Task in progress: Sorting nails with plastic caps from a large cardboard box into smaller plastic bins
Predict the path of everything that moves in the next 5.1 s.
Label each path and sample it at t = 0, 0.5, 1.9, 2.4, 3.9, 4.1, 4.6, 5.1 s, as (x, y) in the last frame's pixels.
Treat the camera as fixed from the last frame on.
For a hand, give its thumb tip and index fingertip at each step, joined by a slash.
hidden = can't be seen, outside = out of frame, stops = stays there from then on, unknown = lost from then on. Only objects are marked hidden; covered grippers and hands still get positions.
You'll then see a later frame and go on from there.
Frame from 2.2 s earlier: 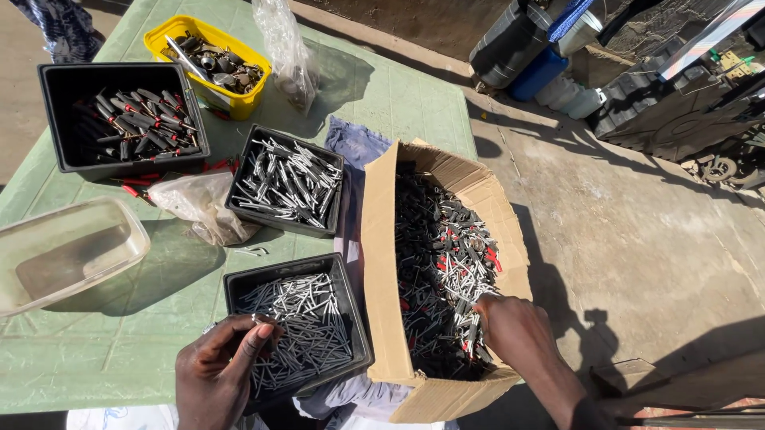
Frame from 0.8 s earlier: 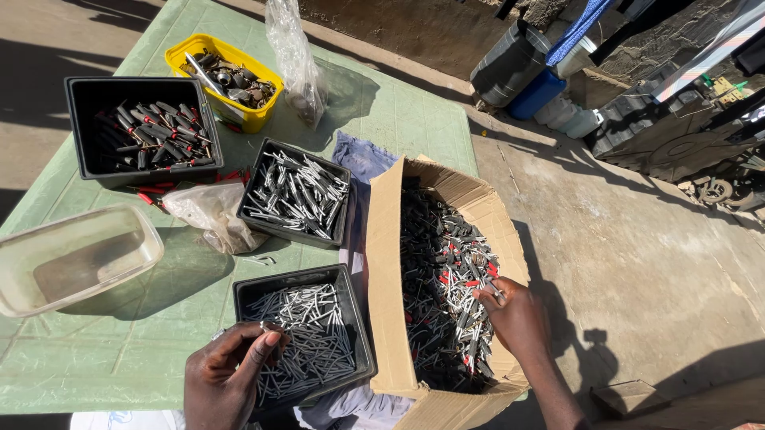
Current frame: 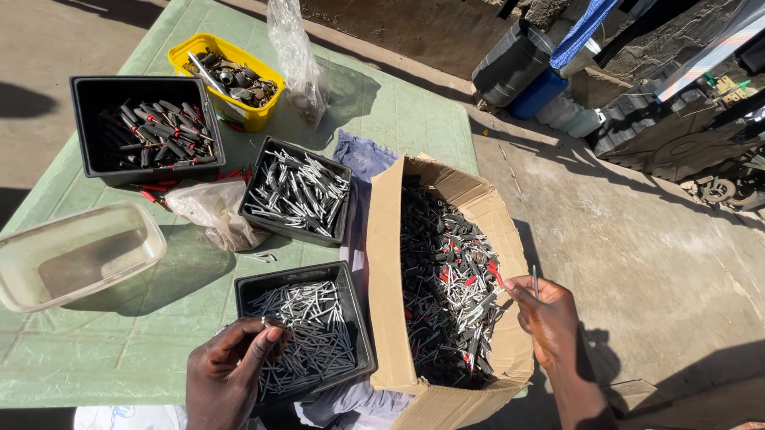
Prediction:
bunch of nails with black caps: (273, 324) (292, 334) (277, 336) (271, 333) (276, 331) (278, 331) (301, 341) (311, 352)
silver nails with black sleeve: (484, 305) (392, 374) (289, 354) (284, 350) (286, 349) (287, 349) (316, 357) (325, 366)
silver nail: hidden hidden hidden (471, 350) (441, 331) (457, 327) (362, 382) (346, 381)
left hand: (275, 333)/(281, 333) (295, 337)/(311, 349) (279, 335)/(299, 347) (274, 331)/(292, 344) (274, 330)/(294, 339) (275, 332)/(295, 339) (304, 335)/(306, 339) (316, 348)/(301, 354)
right hand: (503, 285)/(506, 289) (413, 326)/(411, 333) (453, 325)/(442, 318) (470, 325)/(471, 330) (448, 331)/(453, 338) (470, 327)/(467, 337) (385, 391)/(385, 405) (358, 387)/(358, 387)

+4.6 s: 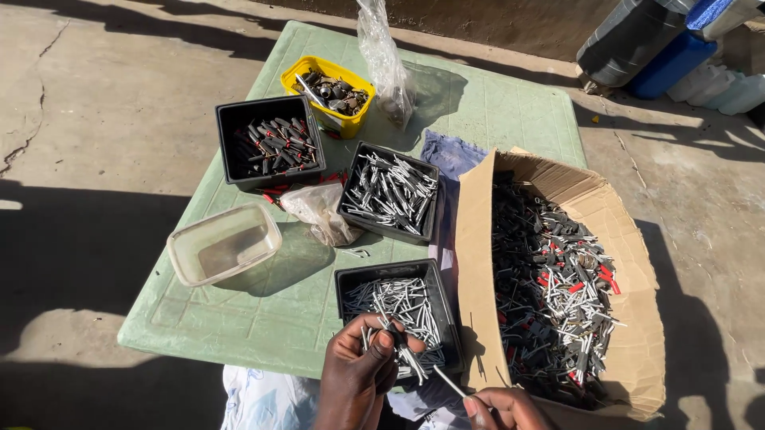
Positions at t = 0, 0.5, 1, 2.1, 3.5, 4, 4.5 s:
bunch of nails with black caps: (390, 334) (399, 346) (417, 354) (403, 355) (358, 162) (304, 130) (384, 330)
silver nail: (449, 382) (433, 380) (434, 372) hidden hidden hidden hidden
left hand: (393, 329)/(395, 334) (404, 342)/(389, 347) (426, 358)/(425, 354) (396, 353)/(410, 354) (363, 174)/(360, 179) (330, 121)/(346, 137) (379, 336)/(385, 308)
right hand: (473, 395)/(473, 409) (445, 387)/(446, 387) (433, 374)/(440, 382) (422, 385)/(432, 361) unknown

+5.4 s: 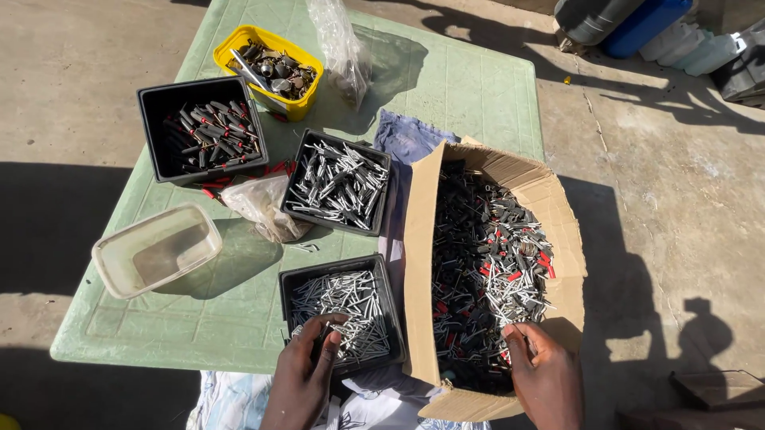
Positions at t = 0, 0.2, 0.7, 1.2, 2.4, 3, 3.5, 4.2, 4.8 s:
bunch of nails with black caps: (325, 334) (328, 336) (331, 356) (335, 369) (327, 370) (323, 366) (319, 340) hidden hidden
silver nail: (504, 325) (483, 327) (364, 387) (350, 400) hidden hidden hidden hidden hidden
left hand: (336, 332)/(350, 325) (328, 325)/(345, 307) (325, 340)/(337, 339) (330, 372)/(350, 343) (331, 378)/(344, 380) (325, 368)/(344, 353) (323, 347)/(339, 338) (333, 346)/(342, 328) (336, 347)/(342, 327)
right hand: (508, 333)/(502, 335) (495, 353)/(485, 375) (382, 406)/(372, 416) (359, 406)/(359, 401) (550, 328)/(540, 321) (517, 327)/(506, 304) (473, 361)/(484, 376) (479, 350)/(494, 363) (474, 333)/(486, 343)

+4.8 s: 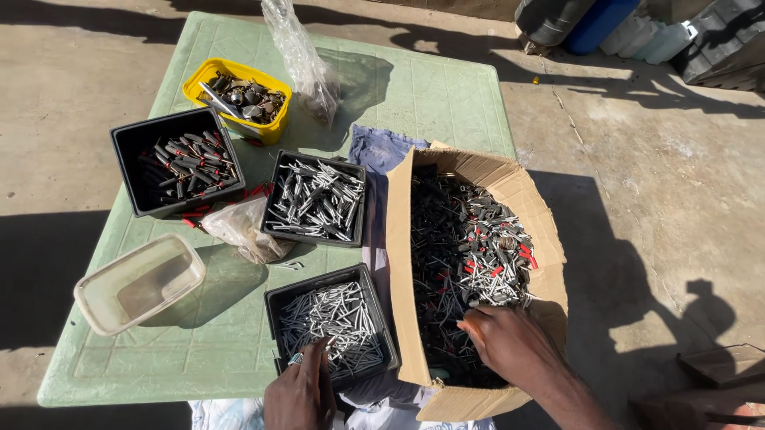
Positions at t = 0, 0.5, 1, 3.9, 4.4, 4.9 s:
bunch of nails with black caps: hidden hidden hidden (352, 380) (306, 376) (287, 373)
left hand: (327, 357)/(331, 337) (327, 357)/(328, 338) (328, 356)/(330, 337) (340, 362)/(358, 360) (320, 393)/(315, 393) (300, 397)/(297, 397)
right hand: (460, 326)/(473, 335) (487, 295)/(500, 308) (504, 278)/(498, 275) (386, 421)/(383, 405) outside/(389, 409) (470, 294)/(460, 290)

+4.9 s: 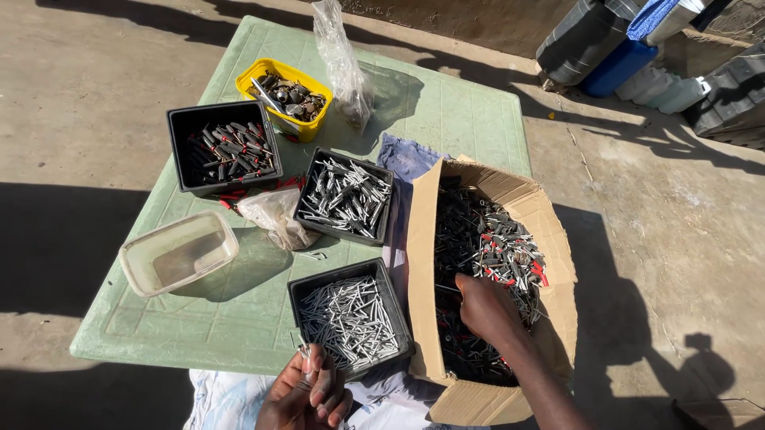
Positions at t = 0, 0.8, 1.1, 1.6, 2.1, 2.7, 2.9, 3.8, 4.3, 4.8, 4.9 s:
bunch of nails with black caps: (305, 350) (311, 350) (301, 347) (311, 347) (337, 367) (329, 371) (332, 371) (347, 377) (369, 399) stops
silver nail: hidden hidden (477, 262) (469, 267) (383, 415) (373, 411) (379, 412) (366, 403) hidden hidden hidden
left hand: (315, 374)/(312, 374) (318, 363)/(326, 362) (306, 361)/(315, 362) (316, 358)/(327, 361) (330, 348)/(339, 358) (323, 348)/(332, 356) (329, 352)/(333, 357) (337, 358)/(350, 370) (357, 376)/(367, 390) (335, 367)/(349, 384) (338, 369)/(354, 387)
right hand: (478, 303)/(468, 298) (483, 261)/(481, 240) (479, 265)/(482, 265) (474, 269)/(494, 284) outside (382, 429)/outside outside unknown

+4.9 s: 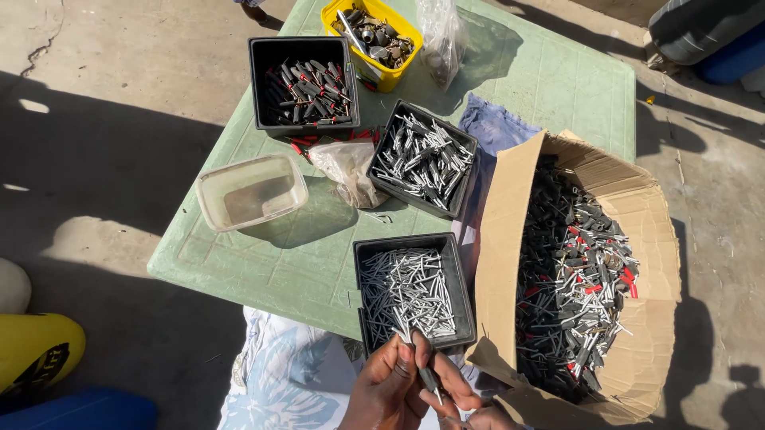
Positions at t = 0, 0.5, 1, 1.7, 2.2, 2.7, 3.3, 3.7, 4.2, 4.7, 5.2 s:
bunch of nails with black caps: (423, 368) (446, 371) (442, 385) (460, 402) (462, 397) (478, 390) (460, 381) (463, 387) (441, 385) (375, 311) (364, 310)
dark gray nail: hidden hidden hidden hidden hidden hidden (479, 392) (494, 405) (499, 381) (505, 356) (440, 265)
left hand: (410, 344)/(423, 365) (431, 356)/(446, 360) (436, 379)/(429, 373) (428, 385)/(444, 388) (443, 381)/(448, 383) (455, 381)/(452, 386) (446, 378)/(439, 384) (452, 385)/(445, 394) (440, 397)/(449, 384) (368, 314)/(391, 317) (362, 315)/(369, 336)
right hand: (479, 382)/(488, 382) (450, 394)/(454, 371) (450, 403)/(441, 377) unknown

